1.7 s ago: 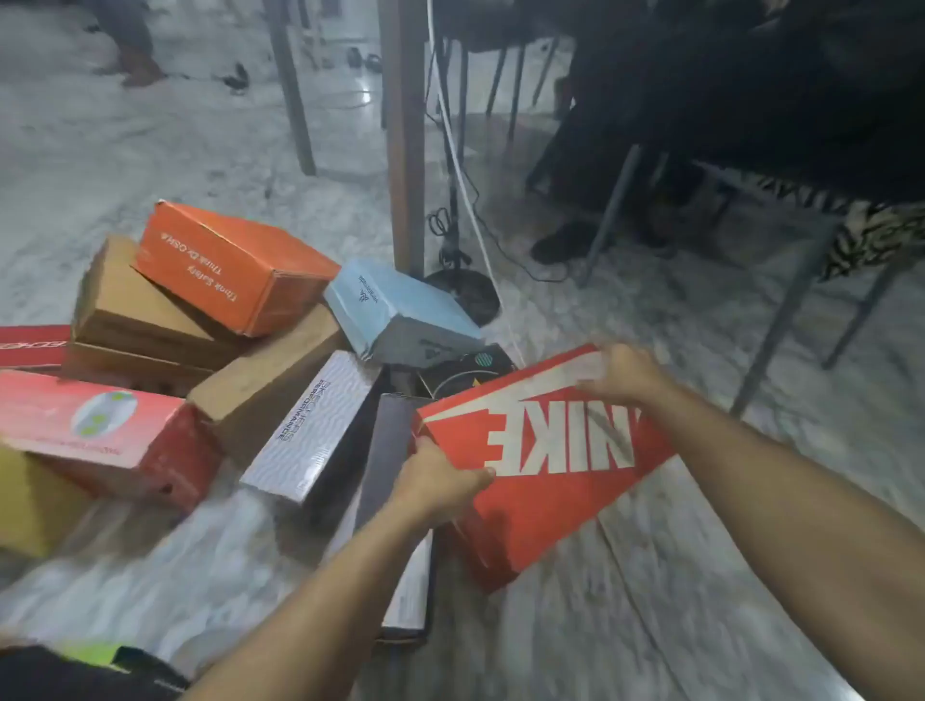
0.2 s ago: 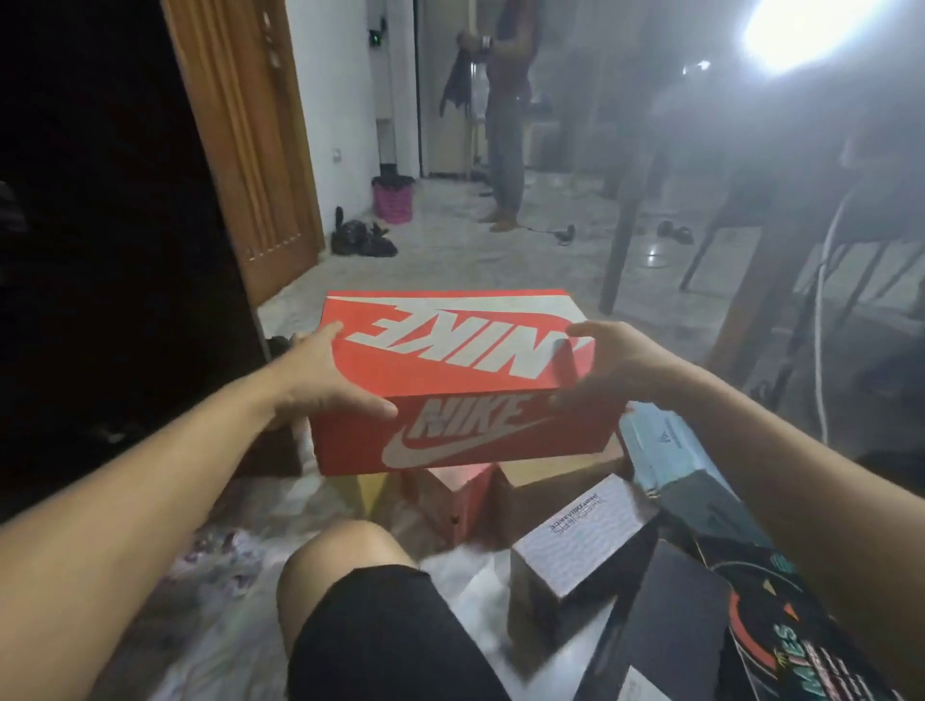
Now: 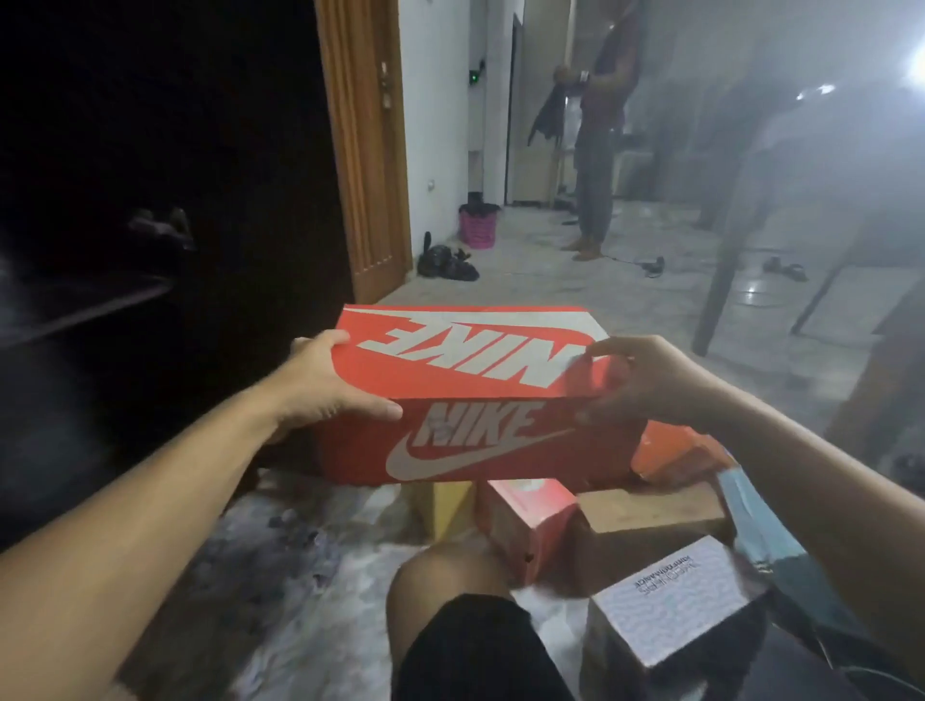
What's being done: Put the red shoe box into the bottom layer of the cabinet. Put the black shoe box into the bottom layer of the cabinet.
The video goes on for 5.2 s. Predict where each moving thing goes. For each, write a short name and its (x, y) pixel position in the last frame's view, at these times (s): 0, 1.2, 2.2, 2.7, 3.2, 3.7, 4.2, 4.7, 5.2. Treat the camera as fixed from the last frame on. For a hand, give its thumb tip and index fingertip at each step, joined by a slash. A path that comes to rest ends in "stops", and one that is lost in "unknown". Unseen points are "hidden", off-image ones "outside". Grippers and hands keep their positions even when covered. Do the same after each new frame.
red Nike shoe box: (477, 393) (129, 463) (83, 483) (77, 466) (73, 453) (89, 447) stops
black Onitsuka Tiger shoe box: (795, 668) (795, 668) (795, 668) (795, 668) (795, 668) (795, 668) (795, 668) (795, 668) outside
left hand: (410, 420)/(354, 336) (58, 532)/outside (69, 542)/(24, 536) (55, 537)/(31, 496) (102, 510)/(84, 475) (297, 442)/(280, 425) (620, 533)/(602, 508) outside/(765, 678) outside
right hand: (580, 422)/(586, 360) (233, 447)/(236, 410) (186, 473)/(180, 473) (181, 463)/(150, 439) (186, 448)/(173, 434) (336, 408)/(335, 398) (650, 513)/(648, 502) outside (781, 655)/(798, 623)

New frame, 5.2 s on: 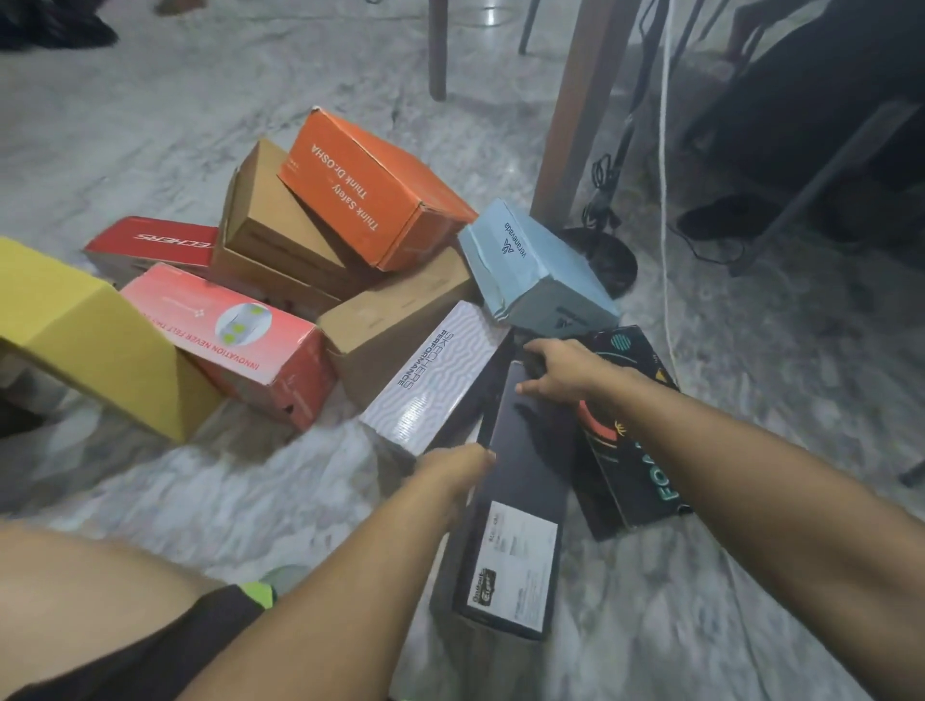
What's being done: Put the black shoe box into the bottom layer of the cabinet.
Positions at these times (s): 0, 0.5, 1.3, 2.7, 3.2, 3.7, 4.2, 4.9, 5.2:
black Onitsuka Tiger shoe box: (513, 499) (514, 493) (317, 382) outside outside outside outside outside outside
left hand: (498, 465)/(476, 475) (470, 514)/(449, 567) (172, 442)/(134, 468) unknown
right hand: (516, 388)/(528, 352) (497, 390)/(510, 359) (387, 289)/(407, 229) outside outside outside outside outside outside

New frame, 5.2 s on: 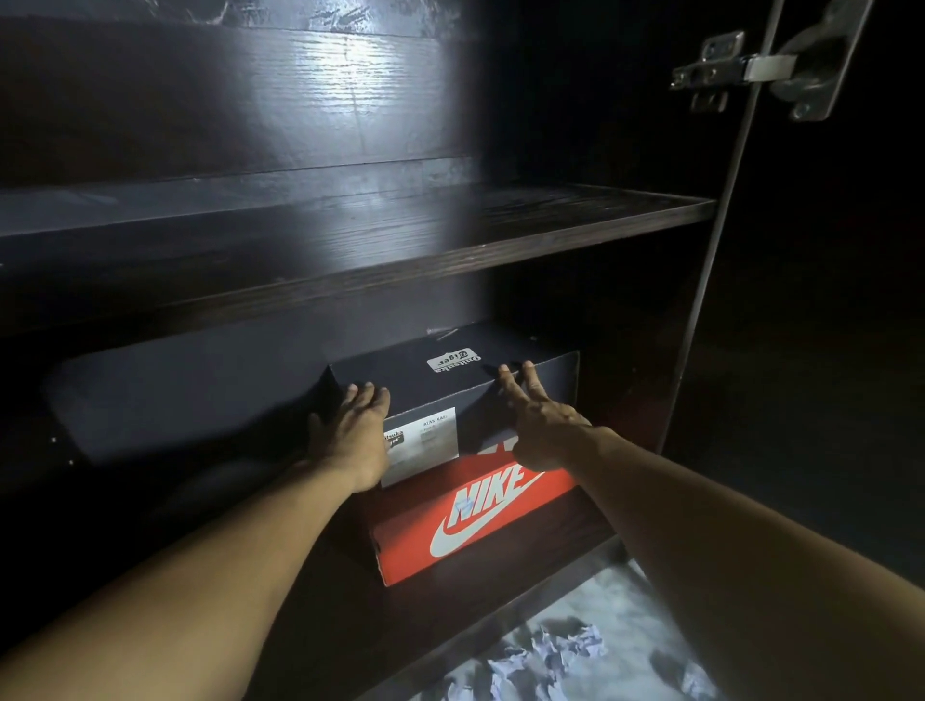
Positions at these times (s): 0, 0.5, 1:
left hand: (385, 437)/(380, 378) (566, 545)/(536, 486) unknown
right hand: (527, 445)/(500, 360) (733, 541)/(693, 494) unknown

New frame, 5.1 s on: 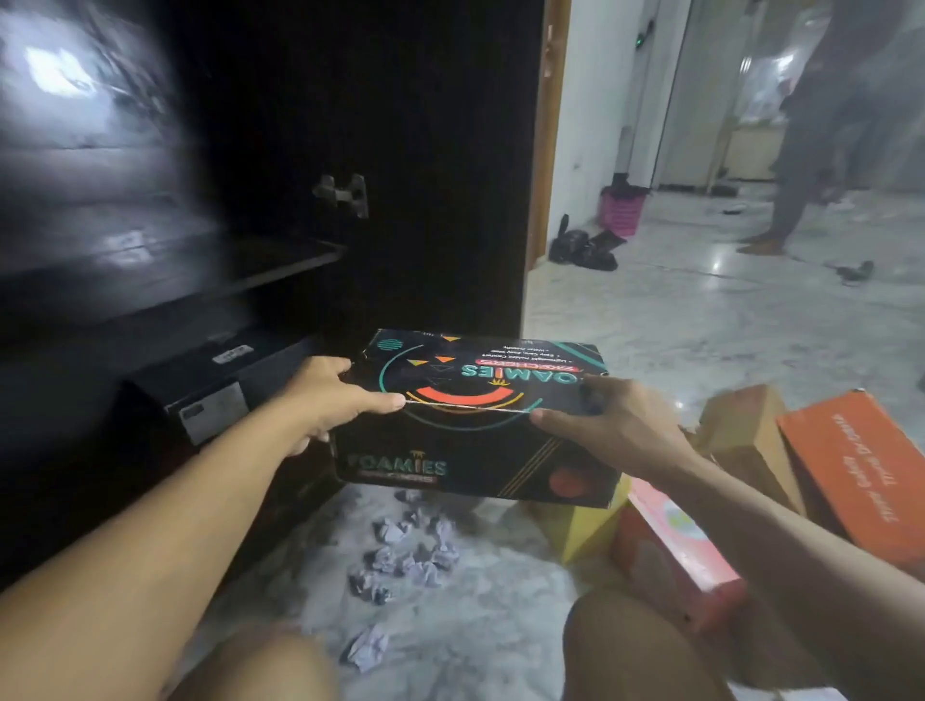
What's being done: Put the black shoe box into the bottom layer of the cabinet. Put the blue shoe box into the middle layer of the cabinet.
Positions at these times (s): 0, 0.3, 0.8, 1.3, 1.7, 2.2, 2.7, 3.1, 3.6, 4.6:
black Foamies shoe box with colorful print: (474, 416) (356, 399) (256, 355) (239, 342) (236, 338) (240, 335) (245, 340) stops
left hand: (412, 400)/(373, 368) (294, 402)/(247, 377) (205, 385)/(171, 364) (176, 370)/(145, 353) (179, 372)/(143, 376) (184, 367)/(174, 374) (307, 401)/(272, 402) (509, 409)/(484, 409) (778, 531)/(741, 509) outside
right hand: (535, 408)/(563, 408) (405, 389)/(434, 358) (320, 361)/(327, 320) (301, 315)/(327, 304) (294, 363)/(280, 330) (299, 364)/(279, 330) (370, 363)/(368, 356) (564, 393)/(560, 386) (895, 556)/(909, 561) outside

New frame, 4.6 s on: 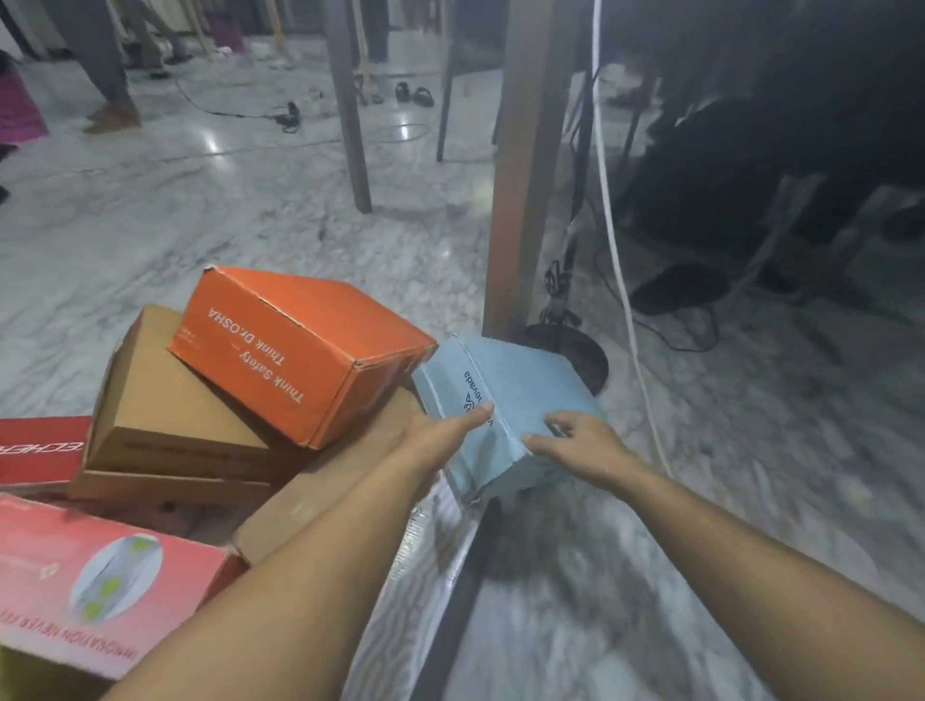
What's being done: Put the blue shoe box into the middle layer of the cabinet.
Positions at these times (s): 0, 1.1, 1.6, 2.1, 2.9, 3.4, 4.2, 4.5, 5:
light blue Veranevada shoe box: (506, 412) (520, 451) (476, 479) (296, 595) hidden hidden hidden hidden hidden
left hand: (493, 410)/(477, 413) (417, 477)/(443, 388) (340, 434)/(355, 444) (85, 419)/(147, 473) unknown
right hand: (522, 436)/(536, 440) (624, 408)/(629, 421) (585, 448)/(582, 407) (531, 407)/(518, 412) unknown

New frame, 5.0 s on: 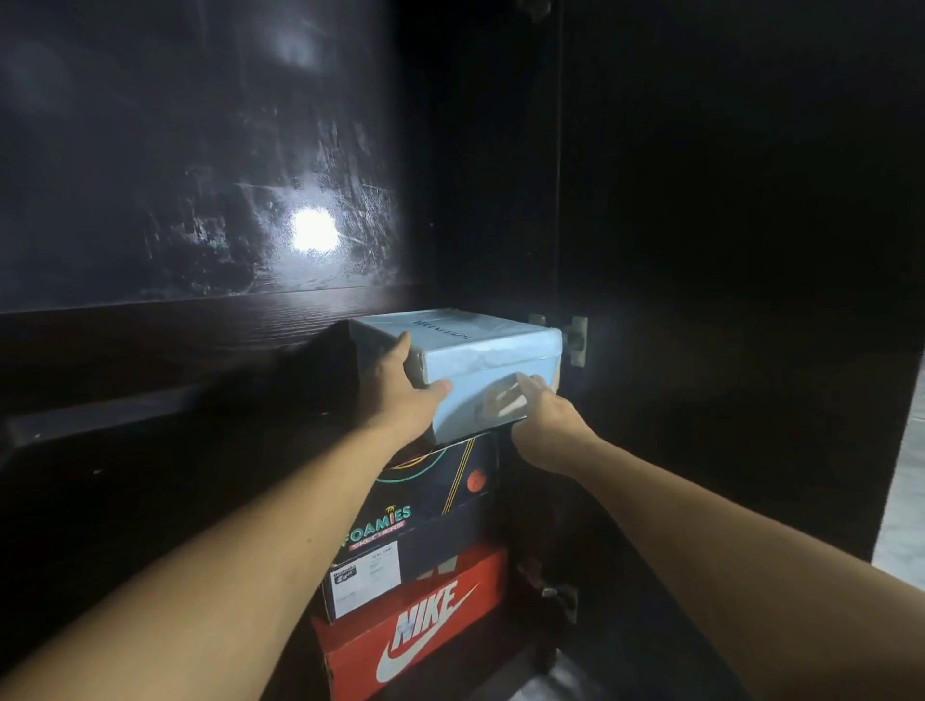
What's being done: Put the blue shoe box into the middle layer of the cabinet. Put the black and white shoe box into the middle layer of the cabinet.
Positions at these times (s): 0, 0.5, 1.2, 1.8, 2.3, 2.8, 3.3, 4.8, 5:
light blue Veranevada shoe box: (455, 369) (450, 366) (479, 394) stops
black and white Skechers GoWalk shoe box: hidden hidden hidden hidden hidden hidden hidden (775, 364) (622, 292)
left hand: (449, 379)/(402, 328) (441, 389)/(397, 325) (902, 666)/(795, 553) unknown
right hand: (529, 424)/(513, 393) (523, 431)/(500, 375) outside unknown

